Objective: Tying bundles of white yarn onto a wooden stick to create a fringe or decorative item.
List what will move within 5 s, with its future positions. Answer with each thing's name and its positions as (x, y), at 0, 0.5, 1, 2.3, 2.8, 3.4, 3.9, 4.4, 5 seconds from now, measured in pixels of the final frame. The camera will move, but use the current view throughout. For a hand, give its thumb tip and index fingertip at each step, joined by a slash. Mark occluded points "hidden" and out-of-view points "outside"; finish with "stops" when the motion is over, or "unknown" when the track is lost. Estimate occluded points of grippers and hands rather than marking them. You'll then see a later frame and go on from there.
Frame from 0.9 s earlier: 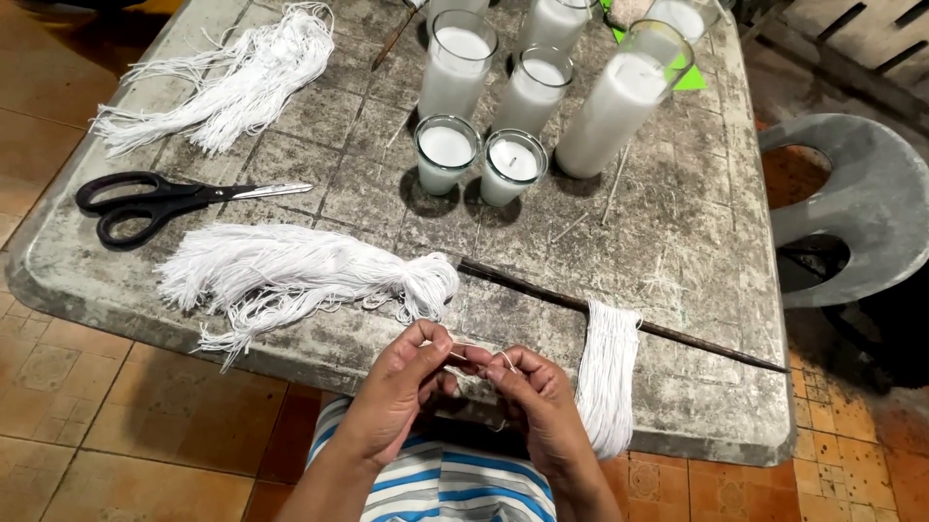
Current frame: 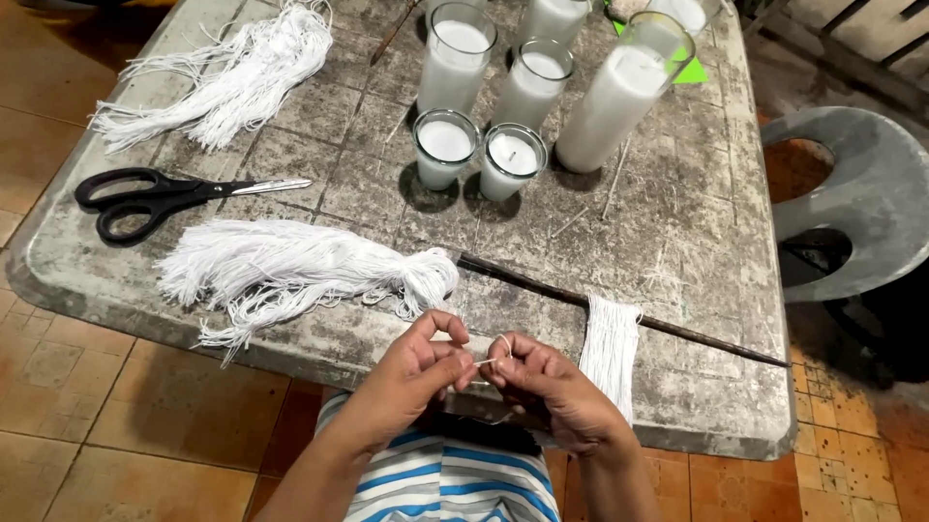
single strand of white yarn: (491, 358) (488, 348) (515, 354) (520, 349) (518, 345) (509, 344) (509, 343) (505, 343) (504, 354)
left hand: (470, 357)/(469, 343) (483, 356)/(494, 303) (507, 358)/(505, 343) (505, 373)/(484, 333) (493, 363)/(493, 363) (489, 352)/(489, 348) (489, 351)/(488, 355) (483, 352)/(475, 339) (466, 337)/(460, 324)
right hand: (494, 362)/(499, 369) (516, 334)/(495, 320) (551, 338)/(550, 338) (559, 327)/(521, 302) (513, 351)/(507, 313) (491, 364)/(497, 321) (497, 362)/(506, 311) (506, 353)/(519, 311) (537, 331)/(513, 337)

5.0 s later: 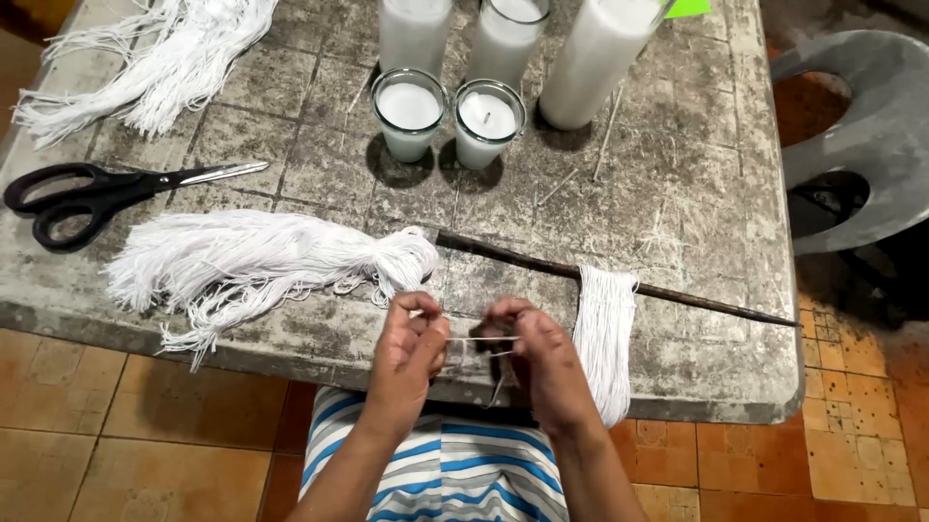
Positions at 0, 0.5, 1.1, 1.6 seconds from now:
single strand of white yarn: (486, 342) (487, 348) (470, 352) (452, 356)
left hand: (445, 325)/(438, 312) (443, 316)/(459, 350) (451, 305)/(457, 328) (381, 289)/(389, 319)
right hand: (520, 316)/(495, 323) (529, 304)/(532, 328) (513, 310)/(504, 342) (504, 341)/(484, 361)

